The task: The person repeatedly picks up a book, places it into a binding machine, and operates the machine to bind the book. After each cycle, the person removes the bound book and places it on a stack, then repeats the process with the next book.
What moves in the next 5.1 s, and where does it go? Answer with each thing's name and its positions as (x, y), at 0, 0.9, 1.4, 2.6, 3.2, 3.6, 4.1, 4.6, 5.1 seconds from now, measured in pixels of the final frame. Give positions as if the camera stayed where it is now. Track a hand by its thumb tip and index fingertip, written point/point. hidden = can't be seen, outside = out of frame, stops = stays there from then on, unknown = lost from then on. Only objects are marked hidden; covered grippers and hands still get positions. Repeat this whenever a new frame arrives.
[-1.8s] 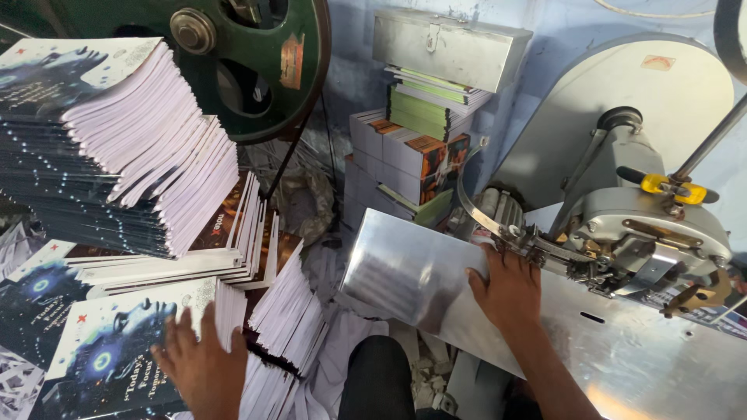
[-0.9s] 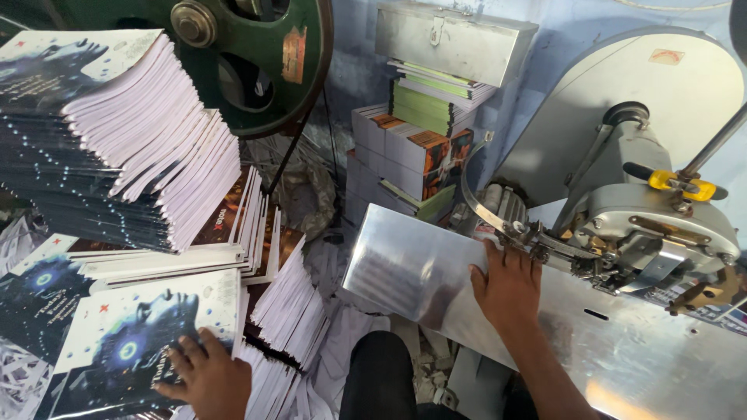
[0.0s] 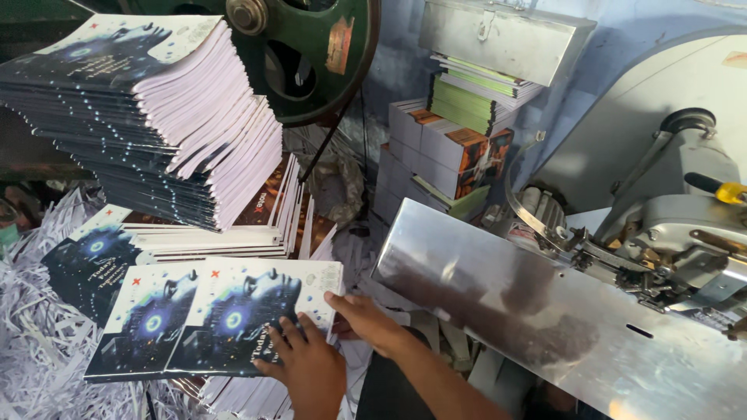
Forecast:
notebook with blue digital face cover: (254, 317) (353, 311) (417, 310) (465, 317) (435, 293) (416, 277) (407, 246) (386, 226) (412, 242)
left hand: (326, 350)/(297, 317) (350, 279)/(337, 247) (403, 264)/(406, 241) (391, 272)/(392, 267) (369, 308)/(374, 294) (348, 293)/(351, 271) (298, 236)/(322, 244) (304, 235)/(309, 223) (365, 189)/(365, 188)
right hand: (331, 296)/(326, 312) (411, 309)/(402, 293) (483, 315)/(471, 304) (540, 332)/(523, 317) (530, 300)/(520, 276) (528, 348)/(505, 326) (488, 332)/(481, 319) (460, 294)/(452, 285) (483, 252)/(473, 248)

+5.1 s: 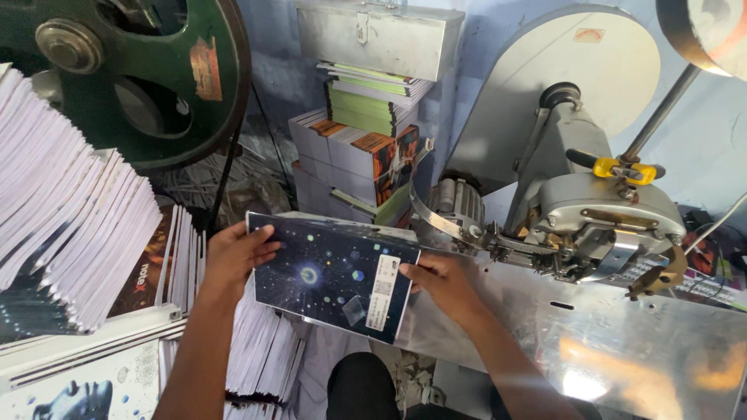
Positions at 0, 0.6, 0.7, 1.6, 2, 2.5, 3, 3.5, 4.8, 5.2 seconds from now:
notebook with blue digital face cover: (331, 275) (367, 283) (370, 283) (415, 301) (442, 304) (475, 311) (496, 315) (514, 318) (532, 322) (553, 327)
left hand: (268, 229)/(269, 227) (319, 228)/(309, 234) (324, 229)/(312, 235) (367, 245)/(353, 232) (387, 259)/(381, 238) (417, 265)/(410, 243) (438, 269)/(432, 248) (454, 272)/(450, 251) (473, 275)/(469, 255) (491, 282)/(488, 261)
right hand: (405, 269)/(396, 264) (435, 261)/(439, 281) (441, 262)/(446, 283) (491, 273)/(492, 289) (519, 278)/(525, 298) (555, 283)/(555, 299) (582, 290)/(580, 305) (594, 297)/(627, 275) (605, 306)/(624, 271) (589, 303)/(606, 272)

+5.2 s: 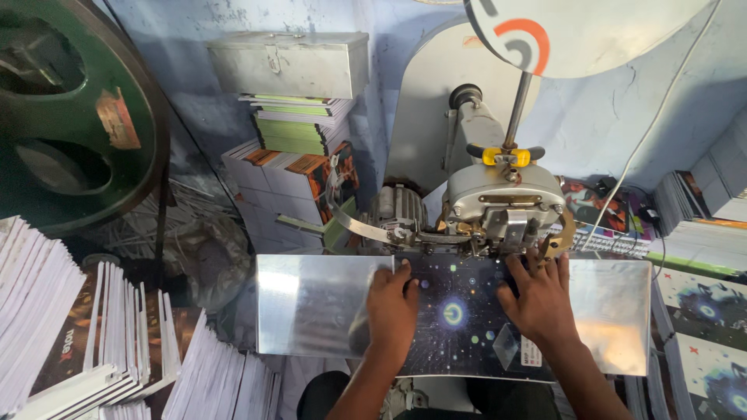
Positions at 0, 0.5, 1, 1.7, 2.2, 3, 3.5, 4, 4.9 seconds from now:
notebook with blue digital face cover: (473, 315) (488, 315) (497, 315) (499, 316) (527, 314) (549, 317) (553, 317) (556, 317) (585, 317)
left hand: (413, 283)/(407, 264) (429, 284)/(423, 264) (437, 285)/(431, 265) (439, 284)/(434, 266) (455, 289)/(458, 264) (475, 295)/(478, 264) (475, 297)/(480, 266) (478, 294)/(482, 265) (522, 322)/(509, 267)
right hand: (501, 286)/(513, 255) (516, 288)/(523, 250) (526, 287)/(536, 251) (524, 284)/(536, 249) (497, 281)/(510, 252) (517, 284)/(524, 249) (520, 284)/(529, 250) (522, 283)/(532, 249) (590, 288)/(581, 250)

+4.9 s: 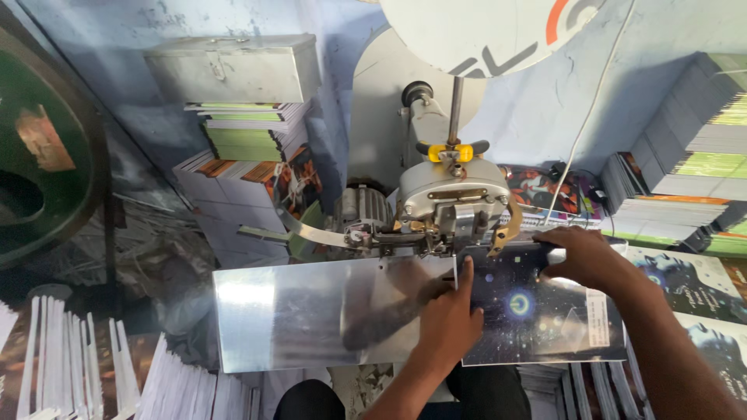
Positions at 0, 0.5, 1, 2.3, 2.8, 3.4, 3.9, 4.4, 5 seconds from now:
notebook with blue digital face cover: (539, 303) (573, 298) (611, 276) (643, 217) (625, 220) (636, 222) (655, 224) (666, 235) (715, 253)
left hand: (479, 314)/(464, 260) (530, 322)/(514, 282) (611, 308)/(586, 277) (586, 228)/(590, 220) (559, 218)/(571, 224) (562, 221)/(567, 222) (577, 220)/(574, 217) (602, 243)/(587, 225) (592, 239)/(554, 215)
right hand: (544, 274)/(534, 237) (588, 265)/(583, 242) (659, 269)/(674, 255) (612, 295)/(619, 258) (659, 304)/(672, 285) (669, 317)/(674, 305) (688, 330)/(690, 316) (698, 340)/(700, 323) (742, 346)/(745, 334)

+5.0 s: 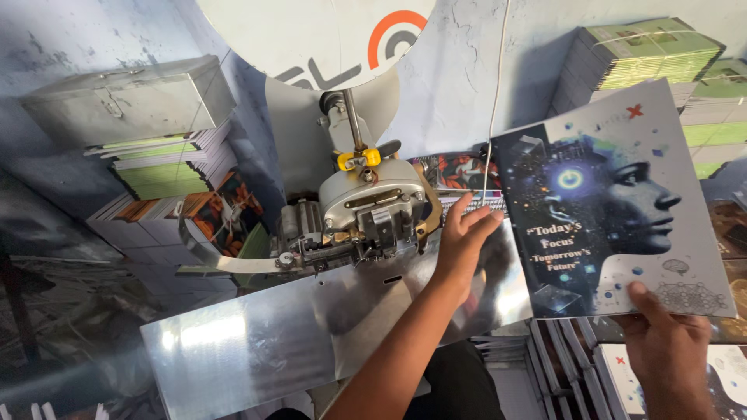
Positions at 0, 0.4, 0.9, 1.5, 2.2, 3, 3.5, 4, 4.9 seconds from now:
notebook with blue digital face cover: (609, 208) (629, 221) (579, 251) (543, 251) hidden hidden hidden hidden hidden
left hand: (496, 215)/(470, 197) (478, 226)/(456, 210) (477, 225)/(455, 209) (475, 228)/(454, 212) (472, 231)/(453, 212) (472, 232)/(450, 213) (471, 236)/(450, 215) (475, 269)/(446, 229) (382, 310)/(372, 278)
right hand: (641, 288)/(643, 277) (660, 287)/(667, 274) (597, 293)/(606, 287) (554, 289)/(559, 289) (484, 235)/(490, 201) (466, 257)/(466, 230) (466, 256)/(468, 229) (450, 268)/(454, 233) (388, 311)/(390, 295)

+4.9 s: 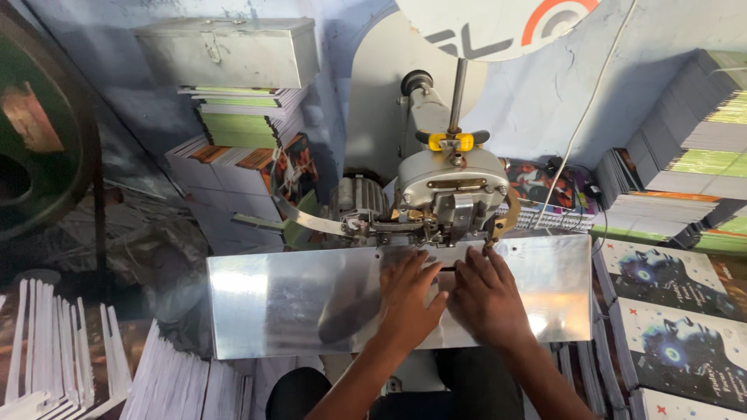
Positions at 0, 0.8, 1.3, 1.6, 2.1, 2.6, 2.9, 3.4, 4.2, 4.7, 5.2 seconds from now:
left hand: (444, 296)/(439, 263) (356, 296)/(345, 268) (304, 294)/(299, 269) (299, 299)/(296, 272) (281, 302)/(282, 271) (162, 343)/(128, 316) (82, 416)/(35, 395) outside outside outside outside
right hand: (452, 298)/(458, 282) (392, 304)/(386, 282) (341, 301)/(331, 281) (325, 289)/(307, 265) (300, 283)/(289, 249) (292, 290)/(287, 253) (291, 290)/(288, 255) (289, 291)/(286, 256) (282, 295)/(279, 255) (167, 395)/(179, 380) outside

